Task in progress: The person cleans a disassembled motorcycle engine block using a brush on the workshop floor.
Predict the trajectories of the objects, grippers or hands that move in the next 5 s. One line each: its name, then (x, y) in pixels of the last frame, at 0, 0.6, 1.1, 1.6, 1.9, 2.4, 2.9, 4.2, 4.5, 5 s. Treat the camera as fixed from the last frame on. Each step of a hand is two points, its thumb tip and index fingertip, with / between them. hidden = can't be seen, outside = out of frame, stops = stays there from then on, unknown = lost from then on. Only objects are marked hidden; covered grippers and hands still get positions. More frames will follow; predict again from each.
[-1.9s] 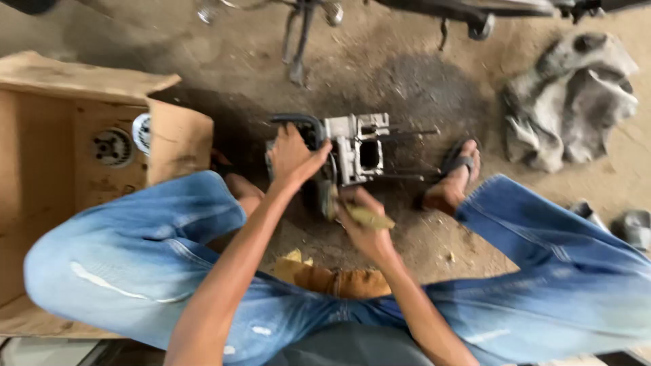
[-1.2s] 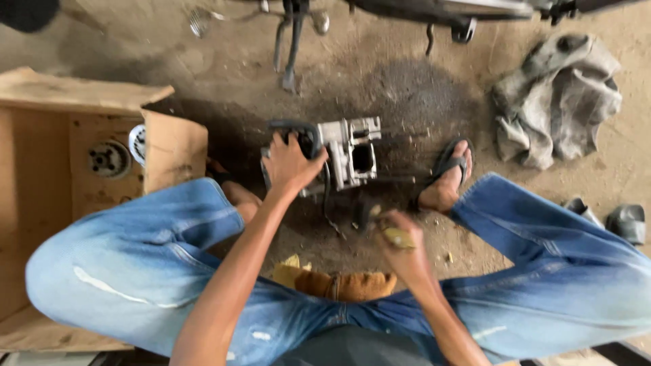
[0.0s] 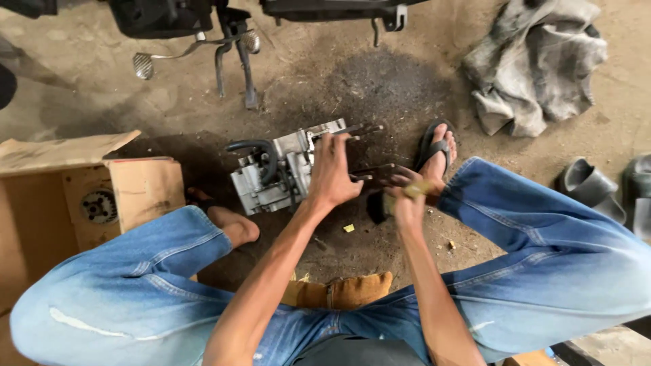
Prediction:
silver motorcycle engine block: (293, 168) (299, 169) (275, 185) (255, 178) (248, 179) (254, 173) (251, 174) (263, 171) stops
paintbrush with wooden handle: (395, 198) (366, 198) (347, 227) (328, 209) (363, 144) (269, 121) (293, 131) (293, 129) (317, 118) (270, 131)
left hand: (361, 178)/(345, 136) (332, 199)/(304, 154) (280, 217)/(265, 182) (275, 212)/(247, 168) (273, 208)/(257, 173) (270, 209)/(251, 167) (273, 209)/(257, 167) (289, 215)/(272, 169) (288, 213)/(272, 171) (287, 208)/(268, 167)
right hand: (392, 186)/(399, 168) (359, 190)/(359, 180) (337, 219)/(328, 201) (319, 214)/(306, 201) (365, 145)/(359, 118) (275, 139)/(269, 130) (313, 139)/(307, 141) (298, 140)/(296, 135) (320, 124)/(318, 122) (268, 146)/(266, 132)

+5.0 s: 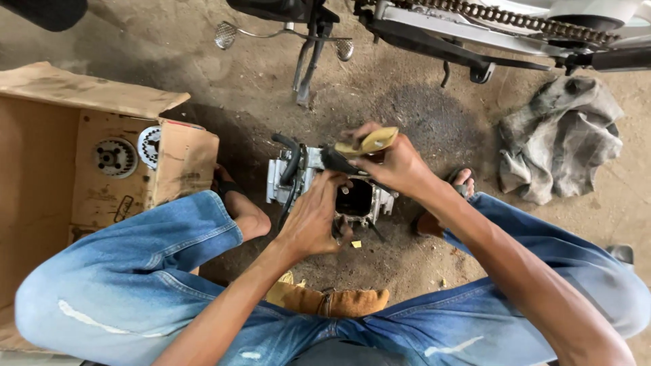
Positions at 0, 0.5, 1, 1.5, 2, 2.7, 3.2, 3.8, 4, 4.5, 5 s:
paintbrush with wooden handle: (359, 149) (382, 144) (362, 135) (367, 149) (382, 153) (381, 153) (368, 136) (363, 144) (377, 142) (357, 159) (385, 132)
left hand: (346, 226)/(343, 181) (342, 220)/(344, 181) (346, 227)/(341, 185) (342, 224)/(337, 175) (347, 224)/(345, 175) (348, 229)/(339, 171) (346, 220)/(323, 169) (350, 222)/(318, 163) stops
right hand: (351, 163)/(355, 149) (401, 157)/(390, 150) (346, 148)/(349, 138) (362, 158)/(363, 155) (384, 154)/(384, 151) (386, 163)/(381, 157) (355, 150)/(354, 146) (356, 151)/(353, 146) (386, 151)/(372, 142) (359, 174)/(345, 167) (382, 149)/(375, 148)

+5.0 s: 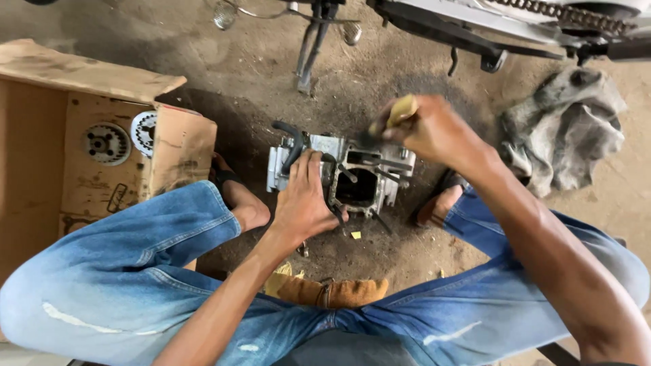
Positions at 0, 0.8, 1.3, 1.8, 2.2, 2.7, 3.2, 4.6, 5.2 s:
paintbrush with wooden handle: (390, 120) (406, 123) (409, 130) (394, 139) (402, 136) (387, 132) (384, 137) (401, 132) (447, 188)
left hand: (344, 214)/(317, 151) (348, 211)/(320, 151) (329, 218)/(315, 152) (319, 212)/(322, 152) (318, 205)/(323, 152) (319, 210)/(322, 154) (319, 209)/(323, 152) (318, 209)/(323, 151) (317, 214)/(319, 154)
right hand: (386, 138)/(379, 137) (398, 140)/(387, 131) (406, 141)/(397, 139) (399, 140)/(390, 142) (400, 145)/(394, 144) (382, 141)/(382, 141) (391, 144)/(380, 145) (400, 141)/(388, 140) (433, 194)/(432, 190)

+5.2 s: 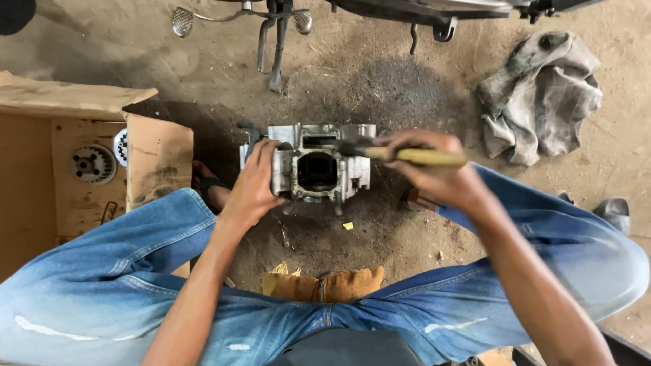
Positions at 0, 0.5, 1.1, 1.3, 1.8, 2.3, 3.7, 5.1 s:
silver motorcycle engine block: (309, 164) (307, 163) (305, 163) (305, 162) (305, 162) (305, 162) (291, 164) (301, 161)
paintbrush with wooden handle: (399, 155) (387, 170) (370, 183) (359, 187) (345, 186) (342, 183) (310, 136) (336, 246)
right hand: (387, 163)/(384, 158) (373, 177)/(376, 169) (360, 197)/(359, 183) (356, 199)/(353, 179) (352, 206)/(335, 178) (348, 200)/(331, 177) (305, 142)/(306, 134) (323, 243)/(329, 239)

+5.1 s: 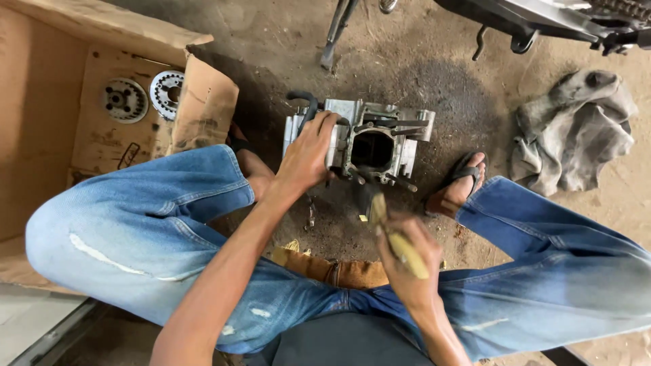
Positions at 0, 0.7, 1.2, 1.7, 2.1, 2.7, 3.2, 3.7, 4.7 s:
paintbrush with wooden handle: (391, 232) (403, 225) (394, 236) (427, 212) (461, 187) (431, 169) (378, 208) (371, 211) (408, 220)
left hand: (329, 173)/(336, 116) (332, 176)/(333, 116) (330, 179)/(333, 116) (329, 174)/(336, 115) (332, 175)/(335, 113) (330, 178)/(330, 114) (324, 177)/(332, 116) (326, 156)/(331, 112) (331, 171)/(332, 116)
right hand: (377, 227)/(385, 224) (392, 229)/(401, 225) (388, 243)/(396, 238) (423, 212)/(429, 209) (447, 186)/(454, 181) (434, 173)/(444, 170) (370, 222)/(373, 206) (369, 231)/(370, 210) (397, 238)/(399, 229)

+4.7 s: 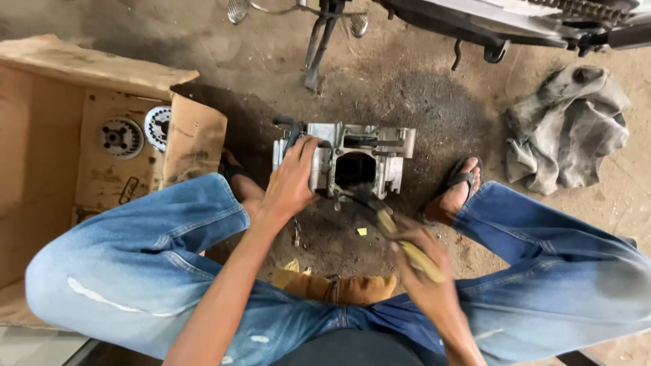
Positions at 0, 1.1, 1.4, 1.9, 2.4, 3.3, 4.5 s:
silver motorcycle engine block: (343, 162) (334, 162) (335, 162) (330, 172) (333, 170) (368, 177) (335, 185)
paintbrush with wooden handle: (399, 234) (448, 228) (395, 195) (383, 211) (405, 215) (418, 231) (417, 218)
left hand: (322, 190)/(317, 138) (339, 198)/(323, 143) (313, 199)/(321, 143) (306, 191)/(310, 174) (321, 149)/(319, 162) (325, 158)/(331, 169) (235, 169)/(269, 152)
right hand: (390, 253)/(390, 244) (435, 197)/(431, 199) (375, 159)/(371, 138) (376, 176)/(379, 166) (367, 192)/(378, 169) (397, 213)/(396, 201) (432, 213)/(416, 212)

